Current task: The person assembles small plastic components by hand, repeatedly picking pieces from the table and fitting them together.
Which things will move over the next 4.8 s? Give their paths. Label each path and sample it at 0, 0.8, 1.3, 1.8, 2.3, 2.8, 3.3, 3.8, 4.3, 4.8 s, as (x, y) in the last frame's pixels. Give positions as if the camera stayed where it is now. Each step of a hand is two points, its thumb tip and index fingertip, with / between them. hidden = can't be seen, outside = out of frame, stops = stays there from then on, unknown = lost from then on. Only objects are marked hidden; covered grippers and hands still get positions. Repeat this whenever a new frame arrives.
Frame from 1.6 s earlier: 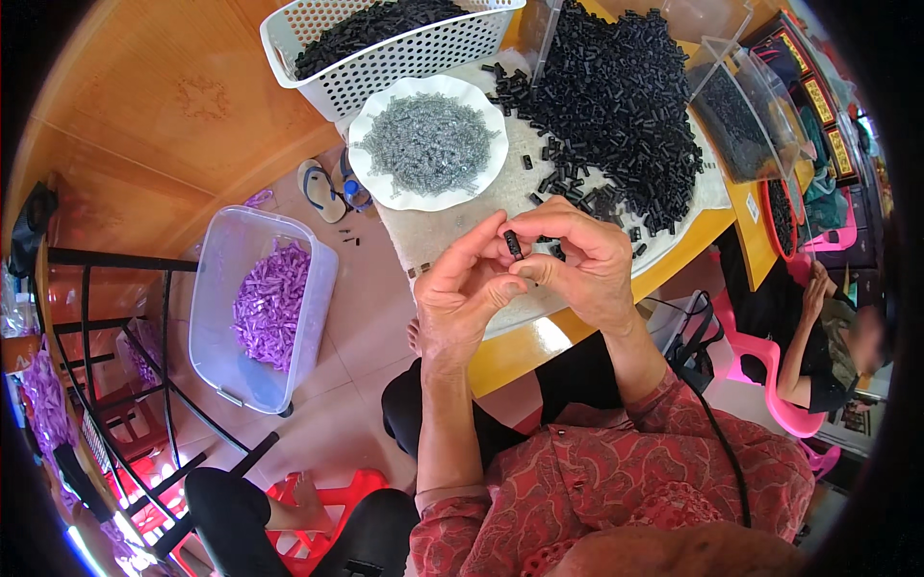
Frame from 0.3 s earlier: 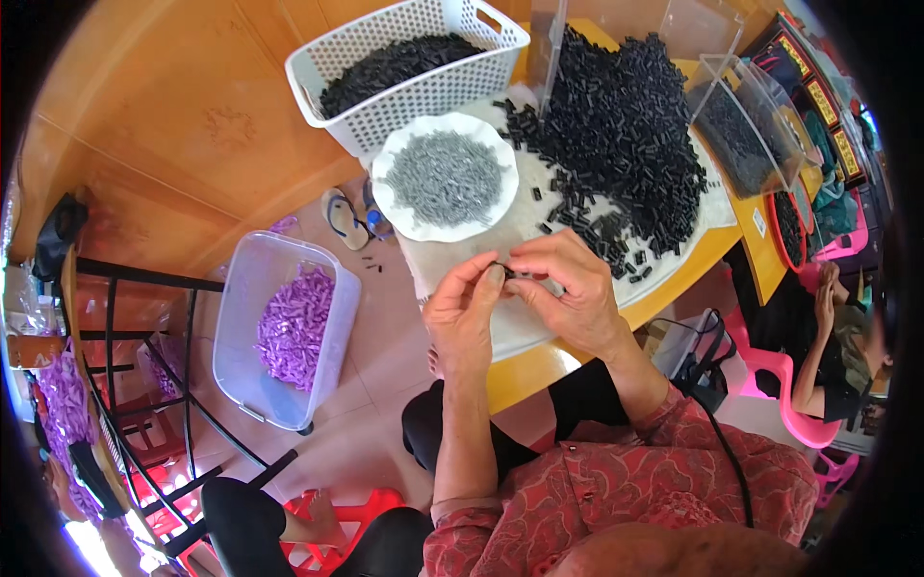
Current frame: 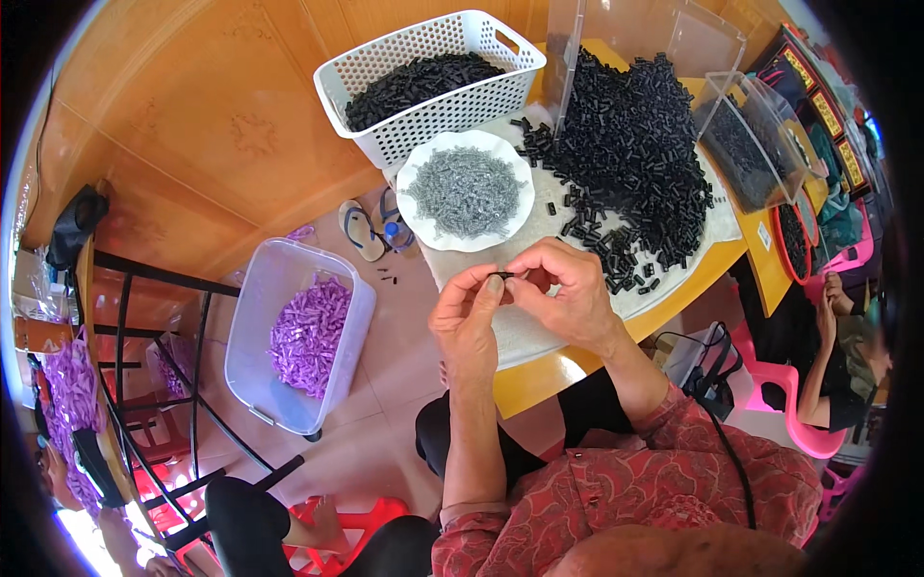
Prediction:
black plastic housing: hidden hidden hidden hidden hidden hidden hidden (558, 268) (531, 275) (531, 275)
black plastic plunger: hidden hidden hidden hidden hidden hidden hidden (568, 256) (555, 268) (535, 307)
left hand: (492, 280)/(491, 264) (460, 276)/(465, 256) (464, 276)/(469, 262) stops
right hand: (517, 280)/(518, 268) (548, 169)/(543, 155) (536, 323)/(540, 320) (617, 231)/(614, 223) (633, 259)/(621, 250) (625, 245)/(623, 235) (618, 238)/(621, 227) (572, 264)/(567, 252) (564, 275)/(556, 266) (540, 315)/(544, 306)

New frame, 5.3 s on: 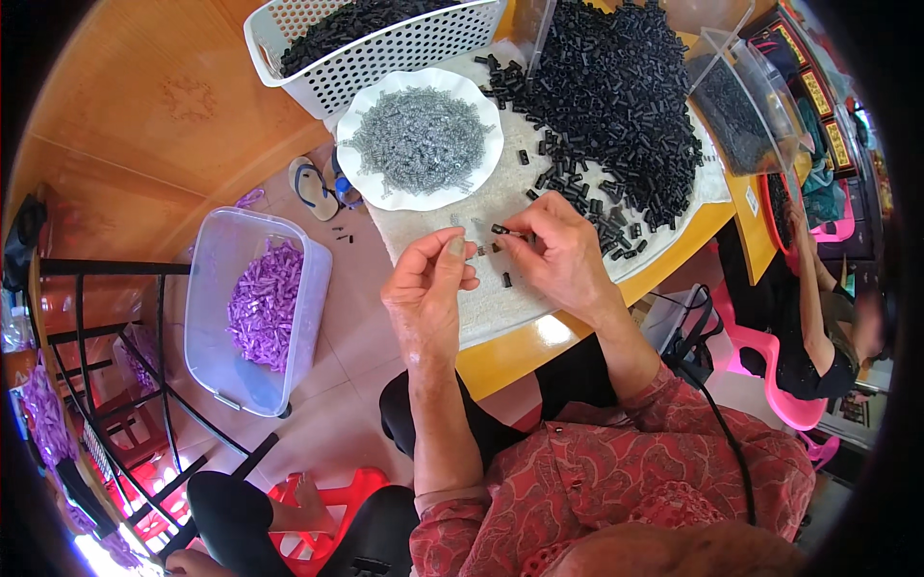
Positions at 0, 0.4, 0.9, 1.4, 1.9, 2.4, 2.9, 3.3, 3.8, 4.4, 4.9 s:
black plastic housing: (501, 229) (464, 237) (450, 234) (453, 237) (452, 237) (451, 238) (458, 240) (424, 234) (414, 232) (448, 234) (456, 233)
black plastic plunger: (507, 280) (507, 280) (507, 280) (507, 280) (507, 280) (507, 280) (507, 280) (507, 280) (507, 280) (503, 246) (502, 239)
small metal spring: hidden hidden hidden (488, 195) (485, 227) (467, 247) (468, 246) hidden hidden hidden hidden
left hand: (455, 243)/(457, 230) (457, 241)/(459, 222) (436, 243)/(440, 215) (458, 249)/(444, 216) (446, 249)/(440, 215) (442, 250)/(435, 218) (451, 251)/(443, 221) (420, 250)/(414, 218) (406, 248)/(400, 217) (439, 247)/(433, 213) (447, 248)/(442, 212)
right hand: (510, 241)/(514, 230) (498, 235)/(495, 218) (488, 203)/(481, 190) (501, 201)/(503, 193) (504, 238)/(509, 228) (481, 259)/(486, 246) (482, 251)/(488, 242) (493, 244)/(500, 238) (518, 286)/(523, 274) (516, 262)/(513, 250) (508, 256)/(508, 237)

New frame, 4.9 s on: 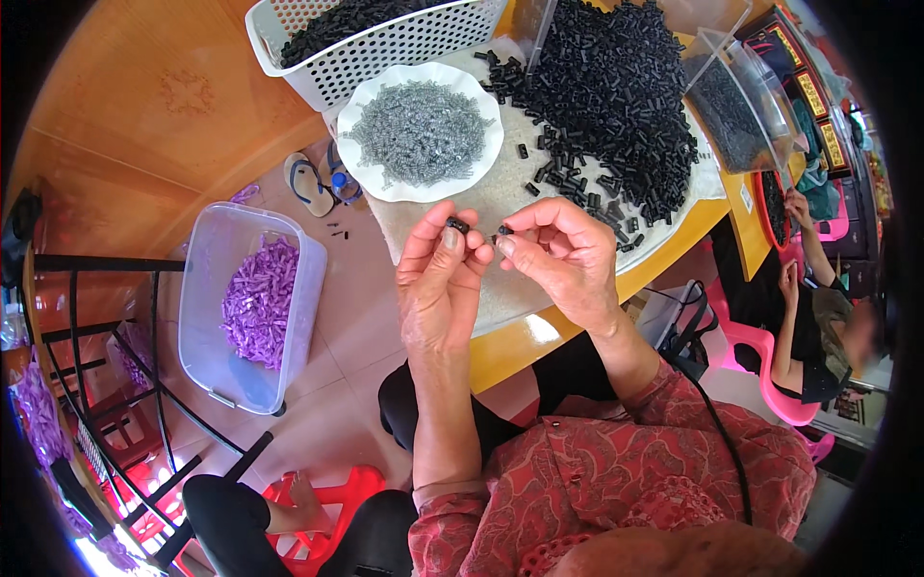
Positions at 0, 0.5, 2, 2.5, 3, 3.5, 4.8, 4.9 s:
black plastic housing: (458, 225) (464, 225) (468, 229) (478, 237) (485, 241) (504, 245) (471, 220) (463, 216)
black plastic plunger: (504, 231) (503, 230) (482, 237) (487, 244) (492, 250) (507, 255) hidden hidden
left hand: (449, 239)/(444, 204) (455, 238)/(452, 206) (461, 243)/(450, 209) (470, 250)/(461, 217) (478, 248)/(462, 194) (515, 282)/(486, 205) (468, 226)/(468, 199) (459, 222)/(461, 198)
right hand: (510, 248)/(509, 229) (508, 243)/(507, 227) (497, 244)/(498, 232) (496, 249)/(504, 236) (497, 257)/(486, 209) (509, 262)/(511, 219) (528, 252)/(529, 214) (534, 254)/(535, 224)

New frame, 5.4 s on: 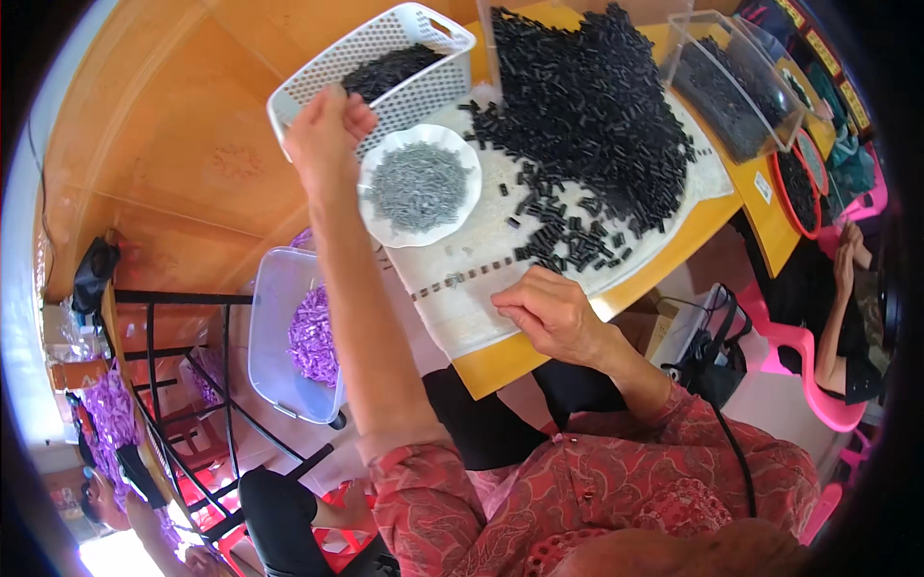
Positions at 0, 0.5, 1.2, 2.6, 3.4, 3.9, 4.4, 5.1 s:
black plastic housing: hidden hidden hidden (516, 187) (468, 256) (460, 256) (460, 254) (424, 258)
black plastic plunger: hidden hidden hidden hidden (490, 249) (489, 256) (477, 258) (478, 277)
left hand: (339, 93)/(349, 95) (428, 201)/(430, 190) (429, 258)/(432, 241) (461, 259)/(460, 244) (467, 267)/(460, 239) (455, 265)/(455, 243) (450, 261)/(451, 239) (416, 264)/(417, 246)
right hand: (511, 307)/(507, 301) (558, 274)/(557, 266) (573, 189)/(576, 186) (525, 193)/(517, 179) (496, 259)/(490, 243) (498, 262)/(492, 248) (489, 265)/(483, 254) (496, 260)/(486, 254)

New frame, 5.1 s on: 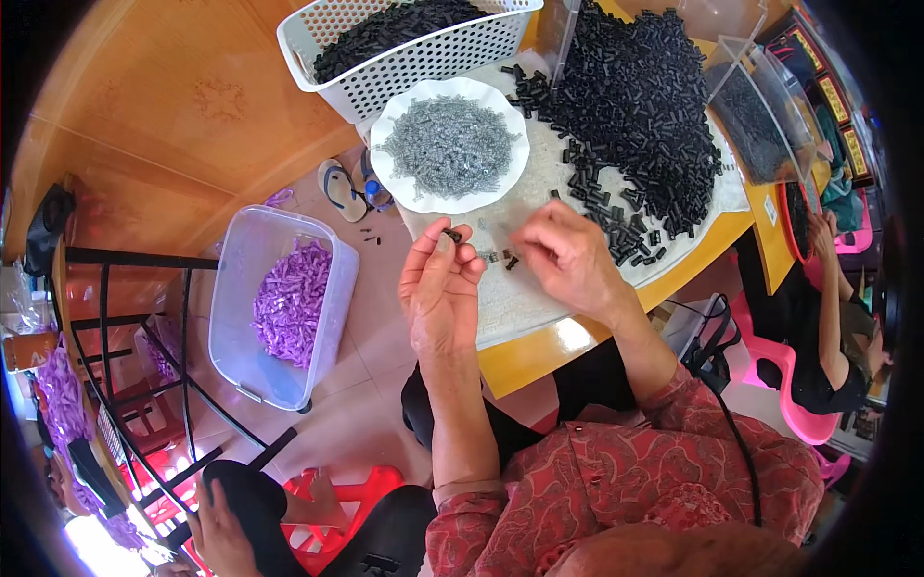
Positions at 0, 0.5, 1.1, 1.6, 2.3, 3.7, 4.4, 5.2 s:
black plastic housing: (452, 235) (447, 240) (451, 237) (449, 235) (478, 236) hidden hidden hidden
left hand: (442, 242)/(443, 220) (436, 245)/(437, 223) (441, 242)/(440, 222) (441, 242)/(440, 222) (470, 241)/(469, 222) (519, 254)/(516, 242) (498, 244)/(496, 228) (492, 242)/(489, 229)
right hand: (531, 246)/(523, 238) (522, 206)/(512, 191) (513, 210)/(511, 202) (516, 201)/(516, 195) (527, 226)/(529, 214) (530, 235)/(533, 241) (542, 148)/(531, 133) (541, 154)/(544, 144)

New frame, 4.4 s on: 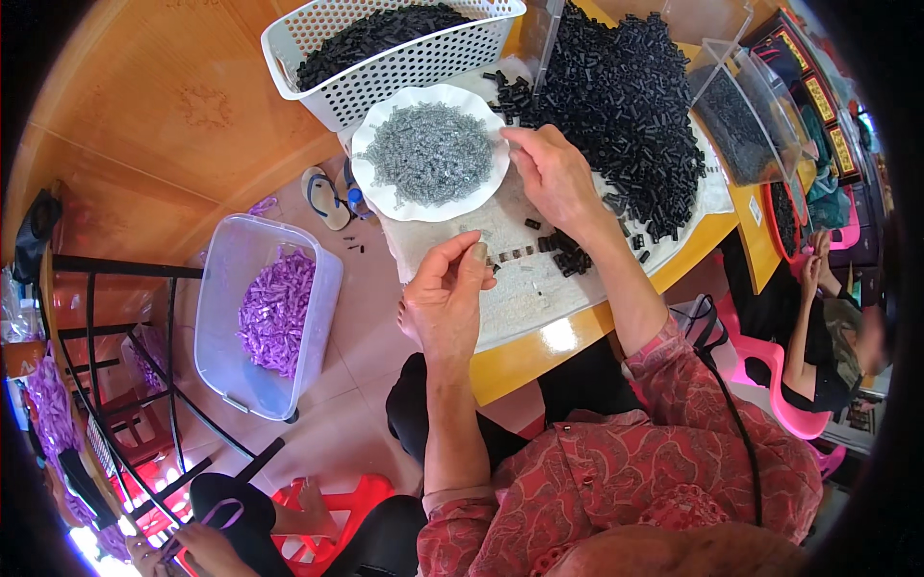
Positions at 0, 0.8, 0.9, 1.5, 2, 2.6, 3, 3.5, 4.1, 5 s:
black plastic housing: hidden hidden hidden (470, 245) (465, 244) (472, 246) (470, 249) (470, 247) (445, 244) (443, 244)
black plastic plunger: (495, 268) (495, 268) (495, 268) (495, 268) (495, 268) (495, 268) (495, 268) (495, 268) (495, 268) (516, 248)
small metal spring: hidden hidden hidden (506, 146) (482, 243) (483, 247) hidden hidden hidden hidden
left hand: (479, 250)/(476, 234) (472, 248)/(469, 236) (472, 248)/(470, 235) (457, 250)/(462, 226) (452, 252)/(447, 222) (463, 253)/(456, 224) (463, 255)/(457, 227) (458, 256)/(456, 228) (435, 252)/(433, 223) (437, 255)/(428, 227)
right hand: (523, 153)/(511, 138) (522, 159)/(524, 149) (522, 158)/(524, 148) (511, 150)/(517, 152) (503, 245)/(502, 226) (499, 247)/(499, 234) (494, 248)/(498, 239) (490, 245)/(489, 240) (520, 266)/(514, 254) (525, 260)/(523, 243)

